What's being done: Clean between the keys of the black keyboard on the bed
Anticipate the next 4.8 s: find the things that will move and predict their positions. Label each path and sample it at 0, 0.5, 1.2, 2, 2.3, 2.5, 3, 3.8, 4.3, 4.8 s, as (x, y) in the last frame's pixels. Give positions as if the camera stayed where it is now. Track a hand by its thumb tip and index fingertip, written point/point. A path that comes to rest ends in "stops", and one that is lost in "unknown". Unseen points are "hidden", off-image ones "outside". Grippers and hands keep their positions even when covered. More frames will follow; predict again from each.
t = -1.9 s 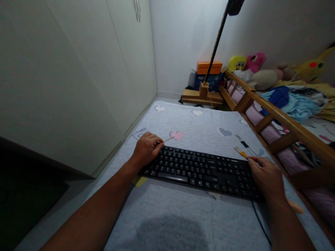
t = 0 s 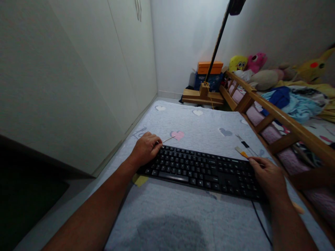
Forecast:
wooden-stick cotton swab: (157, 143) (155, 143) (155, 143) (147, 140) (149, 141) (150, 141) (149, 142) (146, 142) stops
left hand: (161, 144)/(160, 147) (159, 143)/(158, 145) (159, 143)/(159, 146) (153, 140)/(152, 142) (154, 141)/(154, 143) (155, 141)/(154, 144) (154, 143)/(154, 145) (150, 141)/(150, 144) (151, 142)/(151, 145) (151, 144)/(150, 146)

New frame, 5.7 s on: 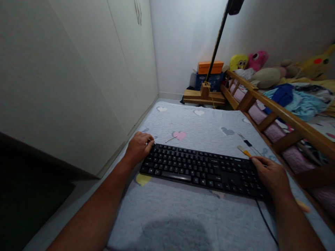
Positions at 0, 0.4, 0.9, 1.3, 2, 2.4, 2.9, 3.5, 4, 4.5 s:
left hand: (153, 141)/(153, 144) (151, 140)/(151, 142) (149, 140)/(148, 143) (148, 142)/(148, 145) (150, 143)/(150, 145) (148, 142)/(148, 144) (150, 140)/(149, 143) (152, 142)/(152, 144) (151, 143)/(151, 146) (146, 141)/(146, 144)

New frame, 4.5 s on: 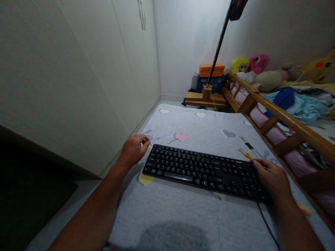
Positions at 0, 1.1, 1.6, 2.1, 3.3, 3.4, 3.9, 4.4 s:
left hand: (150, 142)/(149, 145) (148, 147)/(148, 151) (150, 145)/(149, 149) (151, 145)/(151, 148) (152, 148)/(151, 151) stops

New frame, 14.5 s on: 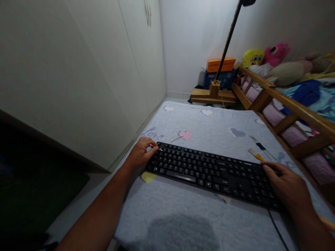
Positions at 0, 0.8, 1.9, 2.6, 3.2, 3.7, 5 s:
wooden-stick cotton swab: (155, 148) (156, 147) (159, 142) (161, 143) stops
left hand: (157, 147)/(157, 150) (158, 147)/(158, 150) (162, 142)/(162, 146) (164, 144)/(163, 148) (163, 147)/(163, 150) (164, 145)/(164, 148) (166, 145)/(166, 148)

